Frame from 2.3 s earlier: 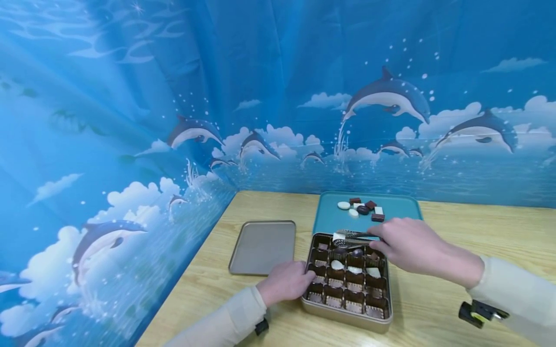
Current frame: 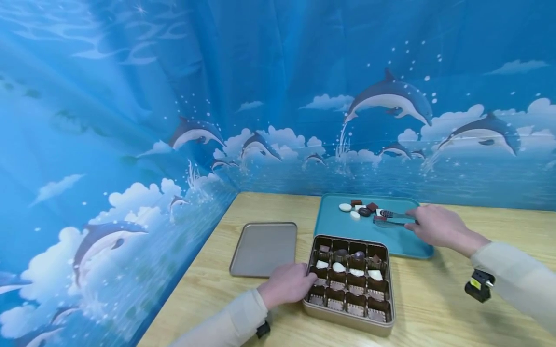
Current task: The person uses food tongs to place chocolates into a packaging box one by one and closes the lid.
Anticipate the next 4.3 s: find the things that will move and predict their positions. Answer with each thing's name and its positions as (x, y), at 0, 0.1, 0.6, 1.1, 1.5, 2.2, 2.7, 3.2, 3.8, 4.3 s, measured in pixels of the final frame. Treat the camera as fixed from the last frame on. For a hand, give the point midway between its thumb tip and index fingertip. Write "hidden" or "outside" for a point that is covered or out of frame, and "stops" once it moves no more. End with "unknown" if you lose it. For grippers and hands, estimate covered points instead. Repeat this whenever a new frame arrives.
metal food tongs: (398, 220) (398, 220) (399, 221) (399, 225) (398, 222) (407, 259) (403, 279) (402, 260) (396, 222) (382, 213)
brown rectangular chocolate: (380, 220) (380, 220) (380, 220) (379, 222) (377, 218) (378, 253) (375, 292) stops
right hand: (404, 221) (405, 222) (406, 223) (403, 228) (406, 224) (421, 262) (419, 282) (412, 263) (404, 224) (390, 214)

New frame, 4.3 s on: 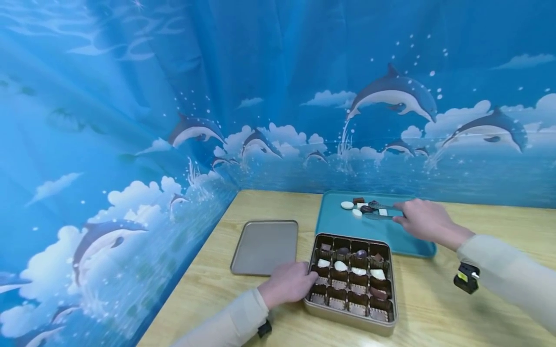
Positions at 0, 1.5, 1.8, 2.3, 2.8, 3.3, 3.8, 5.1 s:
metal food tongs: (385, 212) (384, 216) (390, 230) (388, 266) (386, 275) (392, 244) (398, 218) (389, 207)
dark oval chocolate: (367, 209) (363, 214) (364, 226) (358, 260) (358, 287) stops
right hand: (392, 213) (396, 220) (403, 232) (402, 268) (400, 276) (404, 246) (406, 220) (395, 208)

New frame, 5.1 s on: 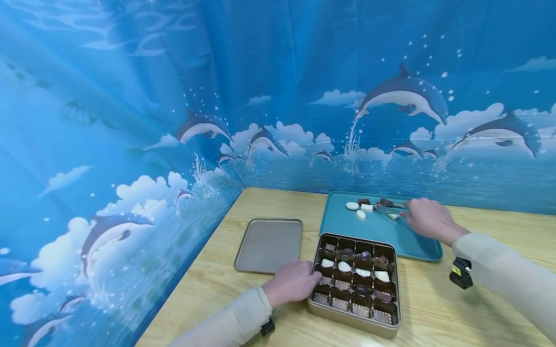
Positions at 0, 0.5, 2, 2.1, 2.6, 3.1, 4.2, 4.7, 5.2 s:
metal food tongs: (395, 209) (395, 208) (369, 272) (367, 275) (368, 264) (388, 217) (380, 198) stops
brown square chocolate: (384, 203) (382, 204) (345, 269) (343, 272) (342, 284) stops
right hand: (402, 211) (404, 210) (384, 274) (382, 276) (382, 264) (397, 220) (384, 200) stops

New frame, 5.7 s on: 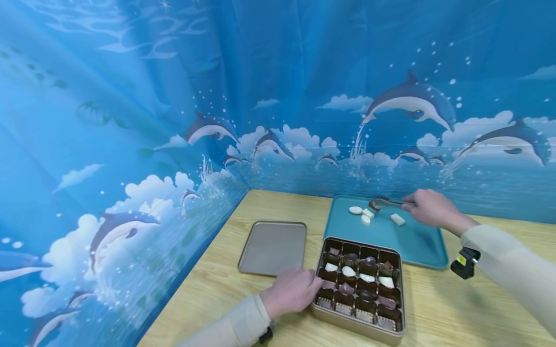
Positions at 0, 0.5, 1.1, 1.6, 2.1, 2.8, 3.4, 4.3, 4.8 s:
metal food tongs: (392, 203) (393, 217) (367, 254) (351, 270) (378, 242) (414, 218) (414, 221) (421, 236) (425, 276)
brown rectangular chocolate: (374, 206) (368, 219) (338, 253) (328, 283) stops
white rectangular chocolate: (397, 219) (397, 219) (397, 219) (397, 219) (397, 219) (397, 219) (396, 218) (392, 229) (388, 267)
right hand: (402, 205) (404, 219) (381, 256) (363, 270) (388, 243) (422, 222) (422, 231) (433, 241) (444, 282)

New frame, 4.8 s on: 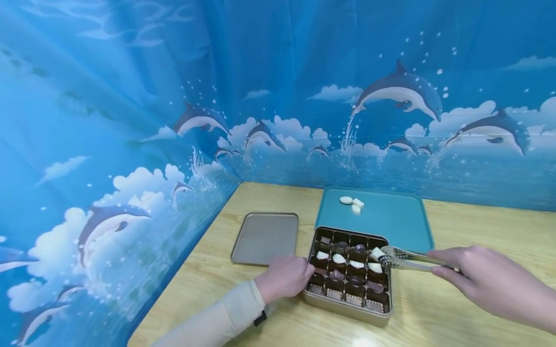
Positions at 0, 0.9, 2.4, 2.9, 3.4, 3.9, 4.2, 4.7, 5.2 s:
metal food tongs: (412, 261) (406, 286) (369, 211) (368, 212) (370, 212) (378, 223) (381, 245) (382, 280) (380, 277)
white rectangular chocolate: (377, 254) (375, 302) stops
white oval chocolate: (356, 208) (356, 208) (356, 208) (354, 210) (353, 210) (354, 223) (356, 242) (353, 278) (353, 297)
right hand: (429, 267) (421, 289) (376, 215) (376, 220) (377, 216) (388, 226) (395, 247) (395, 283) (392, 279)

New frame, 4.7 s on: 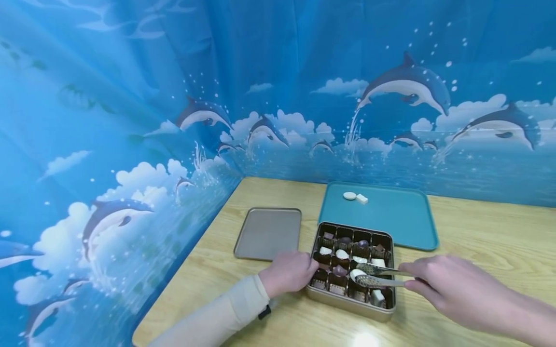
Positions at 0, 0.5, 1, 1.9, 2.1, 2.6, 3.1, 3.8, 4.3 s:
metal food tongs: (387, 278) (384, 274) (386, 221) (381, 201) (379, 201) (378, 201) (380, 203) (383, 228) (369, 272)
white oval chocolate: (357, 275) (356, 294) stops
white rectangular chocolate: (361, 199) (361, 199) (361, 199) (361, 199) (361, 199) (360, 200) (360, 202) (355, 225) (339, 269)
right hand: (399, 280) (396, 276) (397, 224) (388, 203) (386, 205) (384, 208) (388, 209) (396, 232) (382, 274)

